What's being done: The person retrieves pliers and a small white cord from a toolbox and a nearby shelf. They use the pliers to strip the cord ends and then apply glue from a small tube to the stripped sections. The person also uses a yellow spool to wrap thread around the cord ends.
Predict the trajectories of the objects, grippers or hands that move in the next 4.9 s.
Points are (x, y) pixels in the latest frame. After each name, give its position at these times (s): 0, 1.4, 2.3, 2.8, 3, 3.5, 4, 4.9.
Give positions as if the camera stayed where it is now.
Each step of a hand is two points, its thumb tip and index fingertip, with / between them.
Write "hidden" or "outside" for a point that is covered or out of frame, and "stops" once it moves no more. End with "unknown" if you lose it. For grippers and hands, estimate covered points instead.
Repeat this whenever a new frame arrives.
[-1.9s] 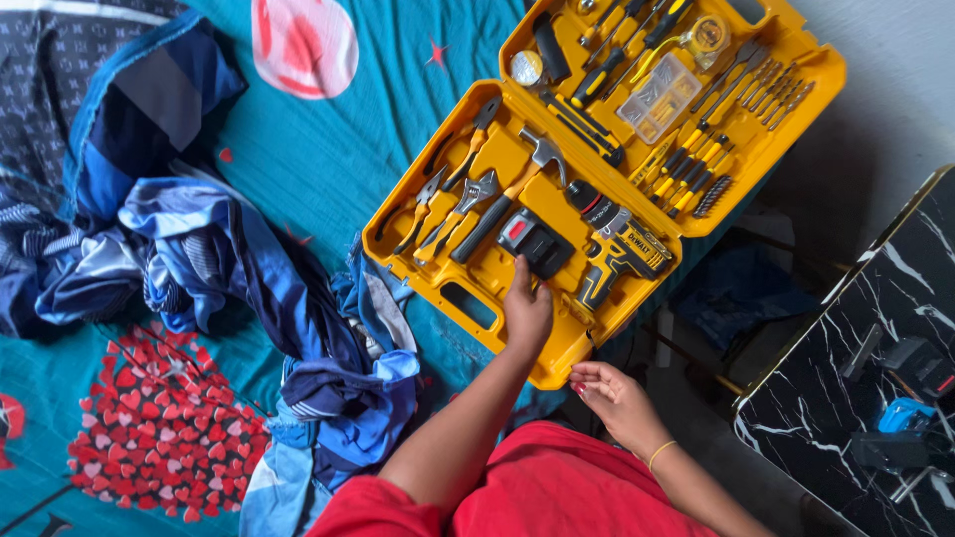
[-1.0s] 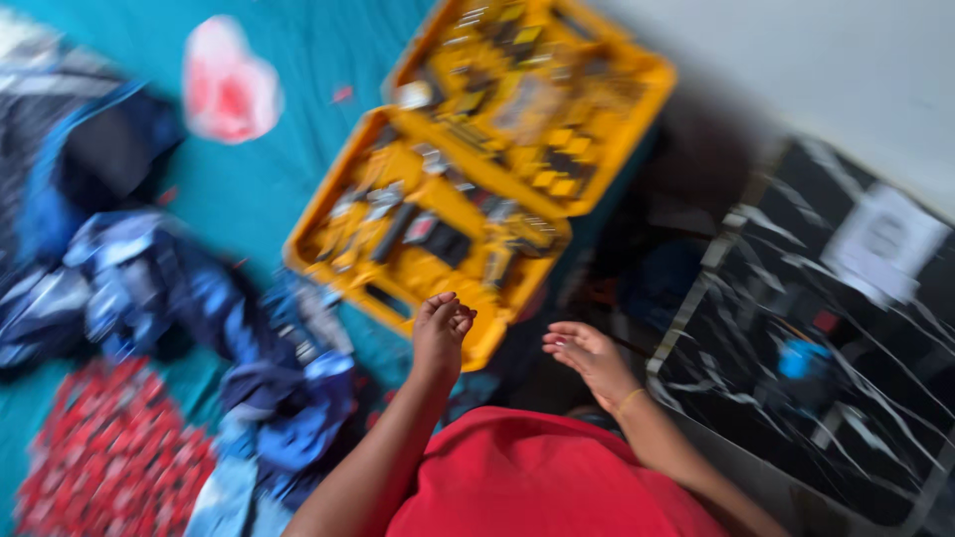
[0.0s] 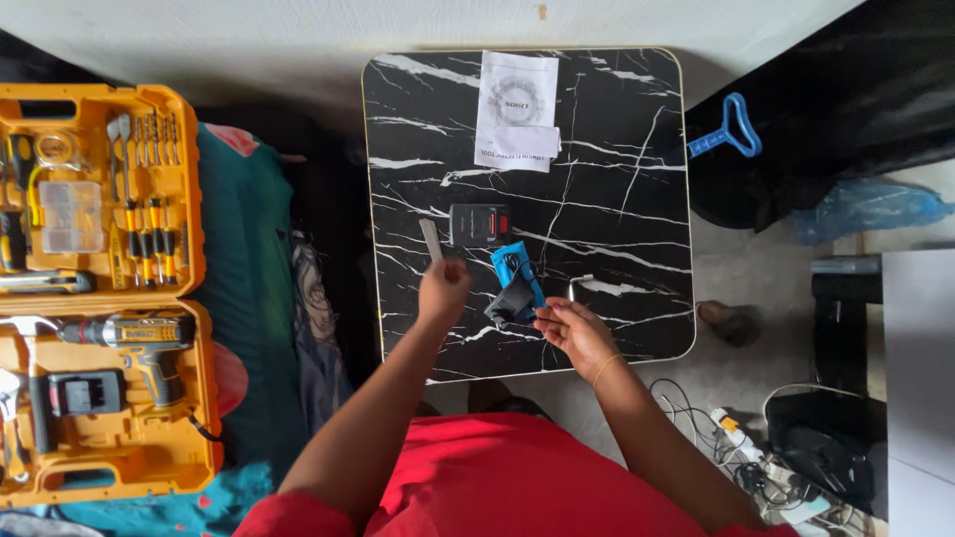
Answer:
black battery pack with red button: (480, 225) (410, 347) (196, 432) (147, 393) (152, 391) (152, 391) (149, 396) (158, 397)
left hand: (468, 275)/(460, 267) (423, 384)/(367, 346) (200, 473)/(151, 447) (144, 430)/(84, 417) (152, 424)/(90, 412) (151, 420)/(88, 409) (143, 427)/(87, 416) (145, 428)/(84, 423)
right hand: (561, 307)/(550, 303) (428, 383)/(413, 330) (225, 447)/(211, 405) (183, 401)/(187, 366) (185, 396)/(193, 366) (187, 394)/(196, 373) (189, 401)/(200, 386) (212, 406)/(223, 391)

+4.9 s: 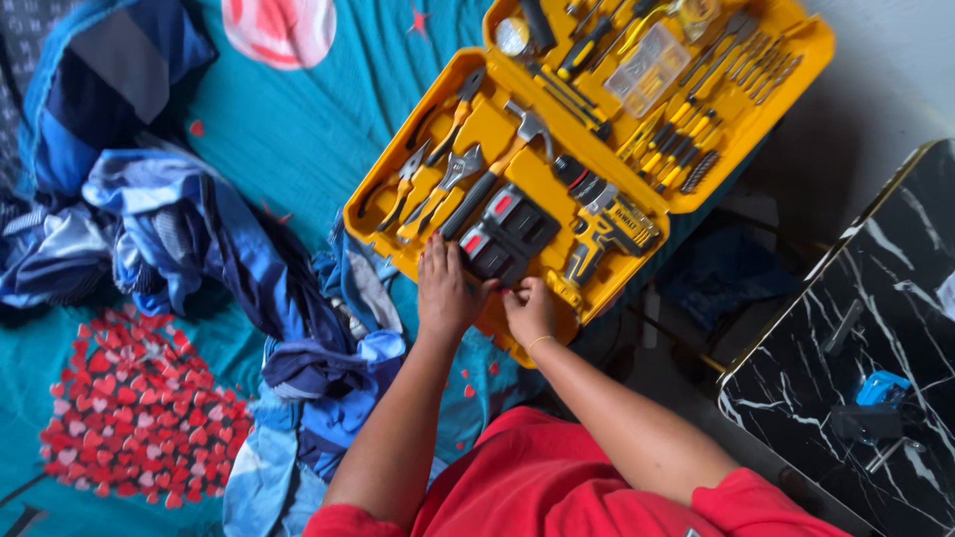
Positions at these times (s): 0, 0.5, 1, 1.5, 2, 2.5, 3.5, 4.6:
black battery pack with red button: (491, 255) (492, 255) (483, 242) (479, 225) stops
black charger with cord: (865, 422) (865, 422) (865, 422) (865, 422) (865, 422) (865, 422) (858, 362) (871, 351)
left hand: (495, 283)/(450, 241) (492, 279)/(450, 240) (510, 297)/(516, 252) (509, 311)/(518, 263) (558, 320)/(556, 280) (719, 344)/(712, 334) (907, 405)/(885, 391) (917, 401)/(891, 388)
right hand: (505, 291)/(521, 284) (504, 287)/(511, 279) (551, 376)/(548, 365) (604, 389)/(603, 376) (677, 421)/(677, 399) (818, 445)/(825, 430) (923, 377)/(938, 379) (948, 374)/outside

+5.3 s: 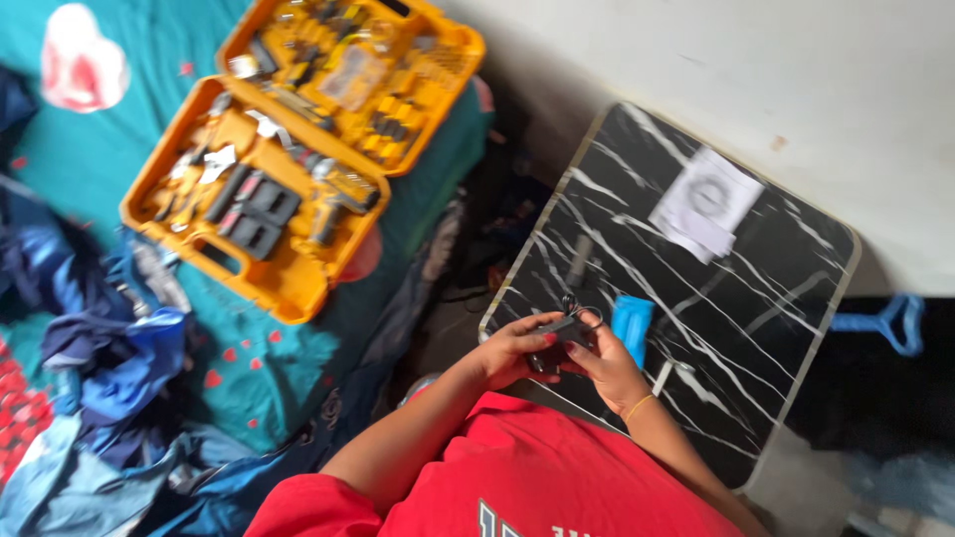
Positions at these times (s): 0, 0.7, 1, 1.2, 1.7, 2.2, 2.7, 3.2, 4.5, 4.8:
black charger with cord: (551, 342) (336, 329) (311, 309) (304, 320) (286, 321) (292, 307) stops
stack of thin metal knife blades: (579, 261) (579, 261) (579, 261) (579, 261) (579, 261) (579, 261) (579, 261) (579, 261) (588, 280) (592, 263)
left hand: (546, 335)/(560, 316) (282, 321)/(285, 315) (263, 315)/(258, 288) (248, 307)/(250, 287) (232, 309)/(239, 292) (229, 331)/(238, 312) (249, 340)/(248, 308) (269, 351)/(274, 319) (394, 340)/(397, 329) (451, 338)/(455, 330)
right hand: (570, 344)/(571, 312) (333, 329)/(344, 311) (312, 310)/(320, 298) (311, 318)/(309, 316) (289, 335)/(297, 322) (289, 333)/(293, 334) (274, 312)/(284, 318) (279, 325)/(281, 311) (590, 307)/(604, 299) (586, 294)/(589, 285)

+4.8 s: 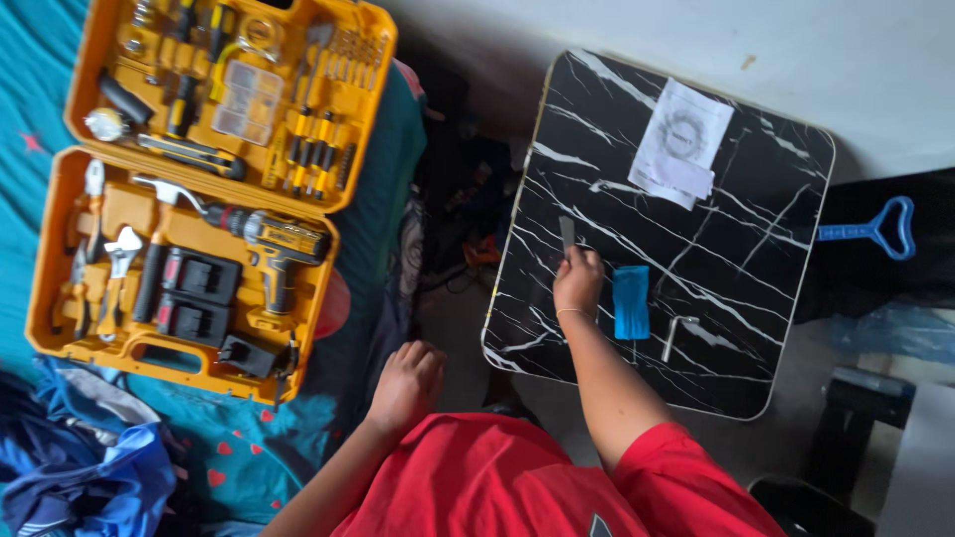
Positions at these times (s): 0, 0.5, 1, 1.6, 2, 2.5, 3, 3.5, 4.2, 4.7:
stack of thin metal knife blades: (569, 236) (555, 259) (548, 253) (563, 267) (537, 346) (409, 460) (260, 453) (197, 423) (191, 414) (213, 399)
left hand: (441, 370)/(443, 360) (521, 293)/(523, 290) (541, 269)/(544, 269) (558, 276)/(552, 280) (538, 335)/(541, 332) (425, 432)/(432, 424) (299, 429)/(306, 418) (239, 405)/(249, 396) (220, 394)/(229, 383) (174, 350)/(163, 357)
right hand: (566, 264)/(567, 254) (558, 282)/(559, 271) (561, 286)/(551, 275) (568, 291)/(559, 282) (552, 353)/(540, 343) (437, 447)/(432, 439) (307, 439)/(303, 434) (254, 409)/(253, 402) (248, 398)/(247, 394) (262, 385)/(261, 379)

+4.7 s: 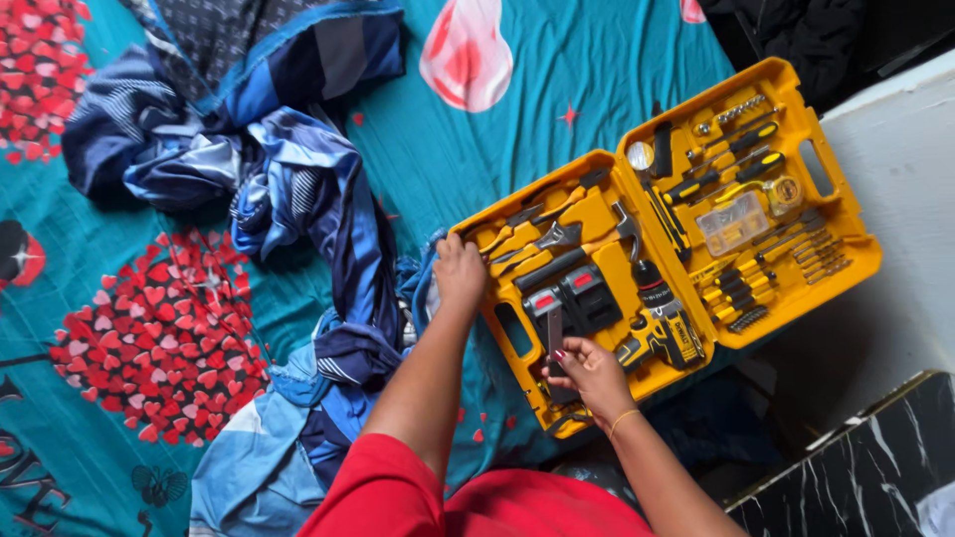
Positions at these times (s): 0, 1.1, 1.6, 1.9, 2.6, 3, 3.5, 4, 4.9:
stack of thin metal knife blades: (555, 334) (543, 319) (537, 333) (538, 335) (537, 336) (536, 331) (530, 329) (524, 335) (439, 282)
yellow-handled needle-nose pliers: (510, 225) (510, 225) (488, 227) (482, 226) (495, 220) (497, 212) (487, 219) (459, 219) (383, 330)
left hand: (486, 255)/(472, 252) (484, 269)/(479, 264) (487, 243)/(474, 240) (486, 244)/(470, 243) (494, 241)/(484, 228) (494, 232)/(482, 223) (483, 244)/(475, 231) (466, 233)/(460, 224) (388, 344)/(392, 348)
right hand: (559, 350)/(552, 343) (545, 340)/(540, 335) (544, 349)/(537, 343) (546, 354)/(538, 347) (544, 356)/(537, 350) (543, 353)/(535, 348) (534, 346)/(529, 340) (531, 353)/(524, 344) (448, 295)/(449, 288)

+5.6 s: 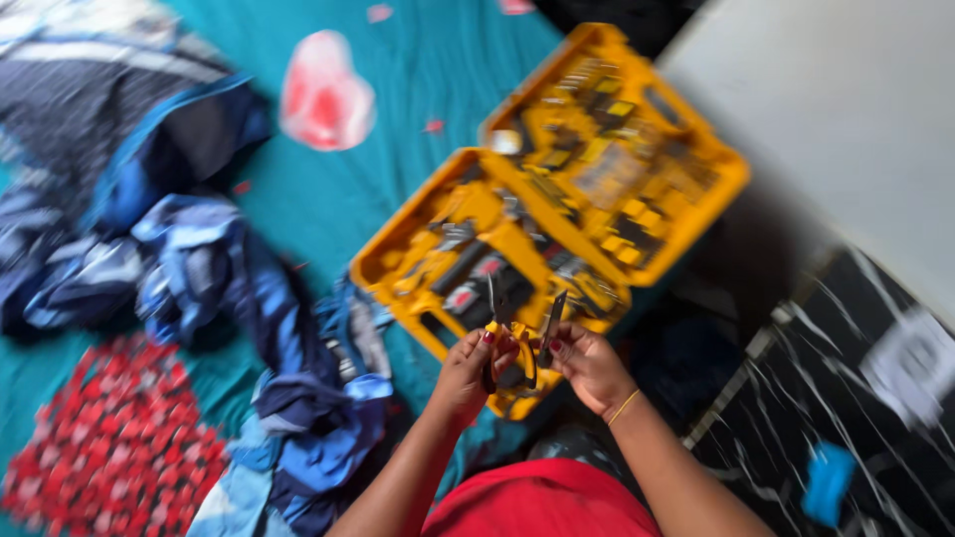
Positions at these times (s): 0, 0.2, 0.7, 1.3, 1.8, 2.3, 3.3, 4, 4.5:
stack of thin metal knife blades: (554, 322) (627, 361) (793, 448) (775, 397) (791, 393) (778, 361) (515, 303) (504, 311) (425, 249)
yellow-handled needle-nose pliers: (500, 328) (635, 353) (786, 440) (795, 389) (785, 386) (852, 410) hidden hidden hidden
yellow-handled adjustable wrench: (443, 248) (443, 248) (443, 248) (443, 248) (443, 248) (443, 248) (443, 248) (465, 245) (470, 232)
left hand: (487, 333)/(505, 335) (611, 364)/(628, 367) (763, 439)/(753, 446) (768, 392)/(767, 386) (755, 393)/(749, 377) (762, 379)/(759, 378) (447, 314)/(432, 311) (442, 288)/(425, 281) (439, 309)/(425, 286)
right hand: (552, 344)/(546, 338) (663, 398)/(655, 385) (782, 470)/(776, 460) (764, 409)/(762, 404) (779, 406)/(777, 402) (774, 387)/(768, 379) (516, 325)/(510, 317) (501, 328)/(498, 321) (434, 260)/(436, 253)

